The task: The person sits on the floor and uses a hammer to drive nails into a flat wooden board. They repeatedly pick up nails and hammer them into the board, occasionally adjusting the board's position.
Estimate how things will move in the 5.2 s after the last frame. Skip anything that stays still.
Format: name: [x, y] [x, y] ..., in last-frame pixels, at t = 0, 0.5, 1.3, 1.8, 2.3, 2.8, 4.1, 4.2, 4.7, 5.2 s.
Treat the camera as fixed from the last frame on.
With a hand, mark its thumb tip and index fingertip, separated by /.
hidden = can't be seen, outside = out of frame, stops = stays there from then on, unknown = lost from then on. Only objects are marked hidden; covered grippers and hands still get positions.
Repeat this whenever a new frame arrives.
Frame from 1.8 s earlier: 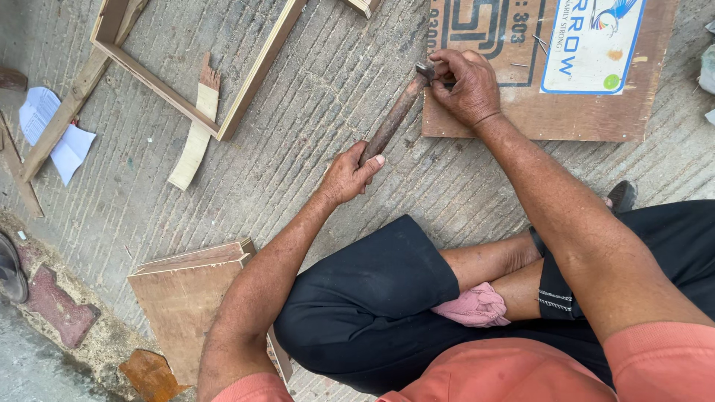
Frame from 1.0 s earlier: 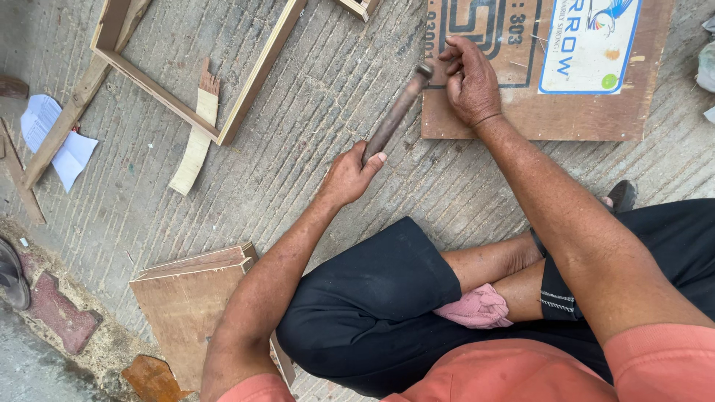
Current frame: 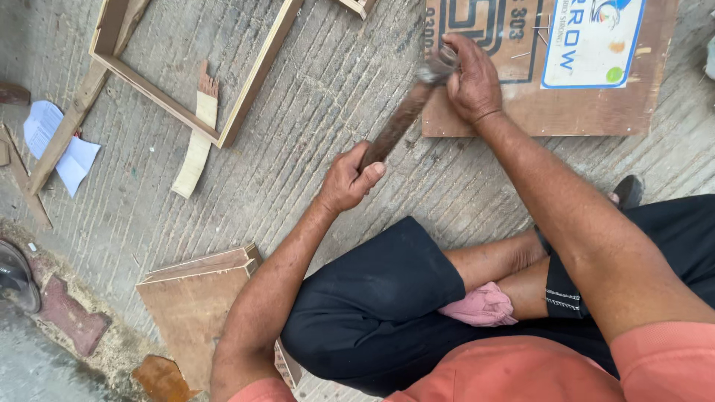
hammer with wooden handle: [402, 118] [385, 111] [354, 119] [357, 119] [363, 118] [366, 120] stops
left hand: [380, 165]/[372, 165] [376, 159]/[366, 156] [342, 157]/[326, 157] [347, 155]/[331, 155] [354, 154]/[338, 153] [355, 155]/[340, 156] [356, 162]/[339, 162] stops
right hand: [454, 66]/[443, 34] [463, 71]/[444, 35] [491, 46]/[489, 39] [516, 35]/[519, 25] [540, 40]/[538, 29] [497, 47]/[494, 44] [442, 21]/[438, 11] [445, 23]/[445, 13] [455, 24]/[447, 16] [448, 31]/[442, 19]

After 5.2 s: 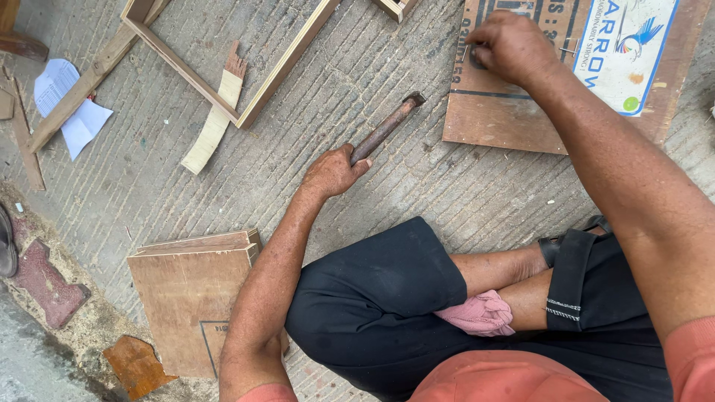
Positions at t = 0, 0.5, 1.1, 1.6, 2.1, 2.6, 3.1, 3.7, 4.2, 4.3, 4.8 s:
hammer with wooden handle: [383, 130] [389, 129] [387, 131] [385, 131] [383, 130] [383, 131] [398, 97] [425, 84] [427, 87] [421, 81] [437, 33]
left hand: [369, 164]/[352, 161] [374, 164]/[356, 160] [372, 166]/[354, 163] [371, 166]/[354, 163] [370, 165]/[354, 161] [370, 165]/[355, 162] [389, 140]/[378, 146] [413, 128]/[402, 131] [414, 129]/[398, 129] [409, 127]/[396, 131] [449, 76]/[443, 56]
right hand: [474, 50]/[469, 39] [463, 48]/[450, 56] [465, 57]/[466, 47] [463, 58]/[464, 49] [459, 61]/[461, 51] [463, 49]/[465, 40] [458, 52]/[461, 39] [456, 56]/[463, 27] [454, 56]/[463, 25] [455, 55]/[464, 22] [465, 54]/[472, 4]

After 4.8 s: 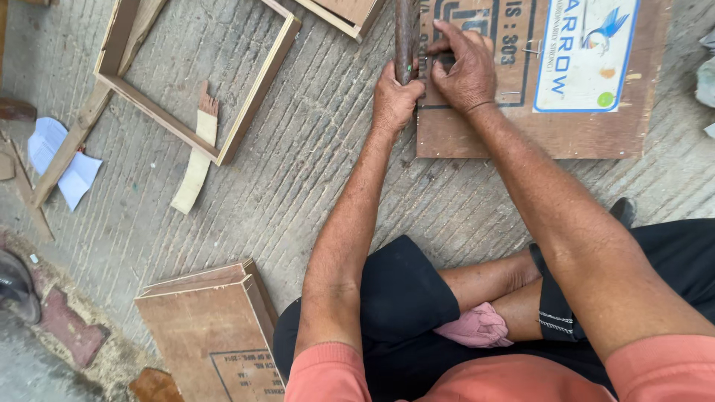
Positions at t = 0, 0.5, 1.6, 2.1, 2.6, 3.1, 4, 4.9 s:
hammer with wooden handle: [404, 39] [387, 54] [397, 87] [383, 108] [387, 102] [370, 106] [381, 101] [382, 116]
left hand: [422, 81]/[415, 60] [389, 107]/[380, 100] [388, 148]/[375, 131] [379, 149]/[368, 139] [377, 150]/[366, 145] [379, 147]/[367, 141] [373, 145]/[360, 144] [375, 158]/[359, 156]
right hand: [434, 58]/[431, 9] [425, 65]/[426, 29] [454, 61]/[446, 14] [459, 59]/[444, 11] [459, 62]/[443, 16] [461, 63]/[444, 21] [457, 59]/[443, 19] [508, 61]/[512, 55]

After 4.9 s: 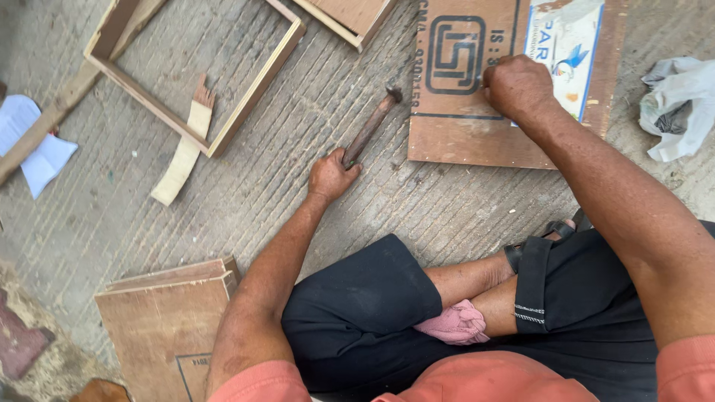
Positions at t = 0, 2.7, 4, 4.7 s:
hammer with wooden handle: [370, 128] [370, 132] [390, 80] [391, 78]
left hand: [361, 167]/[345, 164] [364, 171]/[350, 168] [384, 130]/[375, 119] [385, 132]/[375, 120]
right hand: [486, 88]/[490, 83] [426, 44]/[426, 39] [439, 47]/[436, 37] [452, 47]/[437, 25]

